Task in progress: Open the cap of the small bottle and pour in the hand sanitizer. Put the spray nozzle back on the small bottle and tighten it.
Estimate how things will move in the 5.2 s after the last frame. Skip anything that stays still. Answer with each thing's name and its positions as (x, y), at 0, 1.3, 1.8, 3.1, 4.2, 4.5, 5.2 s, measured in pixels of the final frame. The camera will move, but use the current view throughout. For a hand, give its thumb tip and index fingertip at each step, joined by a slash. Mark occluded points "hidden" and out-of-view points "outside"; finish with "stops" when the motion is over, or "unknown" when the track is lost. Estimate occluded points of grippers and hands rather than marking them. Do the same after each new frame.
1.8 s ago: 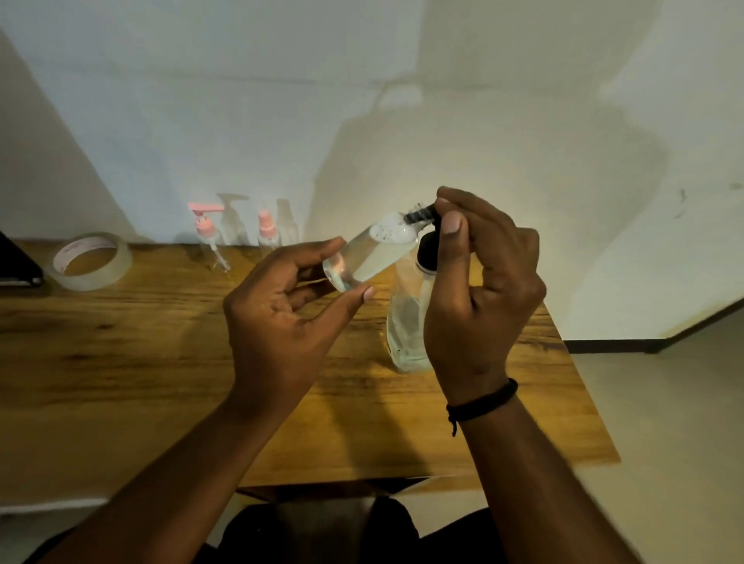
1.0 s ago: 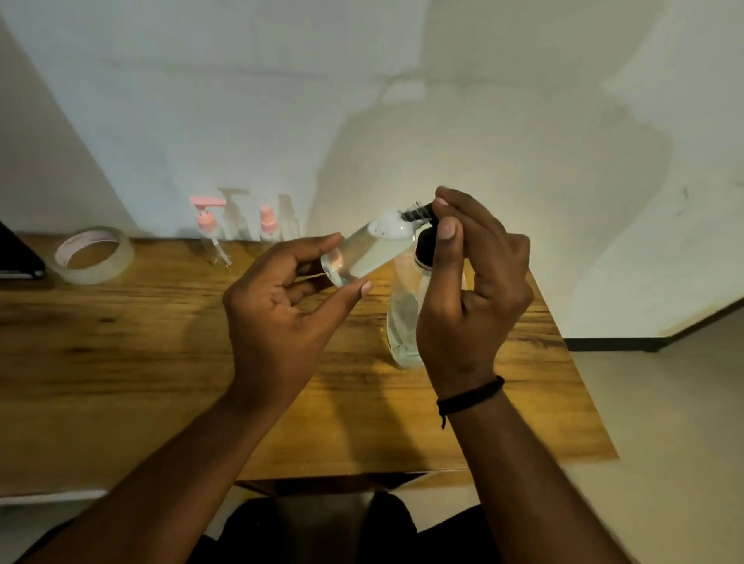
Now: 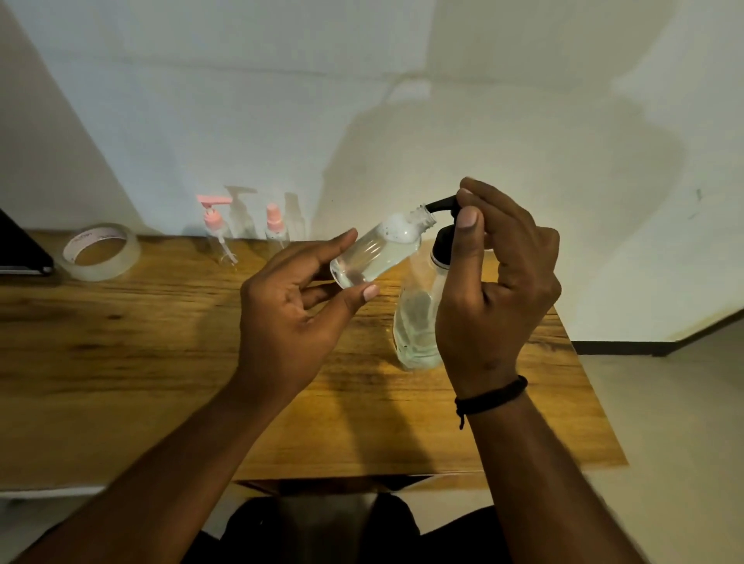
small clear plastic bottle: (378, 250) (289, 240) (251, 251) (211, 224) hidden hidden hidden
white spray nozzle with dip tube: hidden (280, 372) (280, 372) (287, 247) hidden hidden hidden
left hand: (368, 286)/(341, 223) (307, 271)/(277, 226) (275, 281)/(252, 245) (244, 247)/(214, 209) unknown
right hand: (477, 215)/(462, 198) (368, 232)/(377, 211) (302, 294)/(310, 292) (287, 243)/(302, 248) unknown

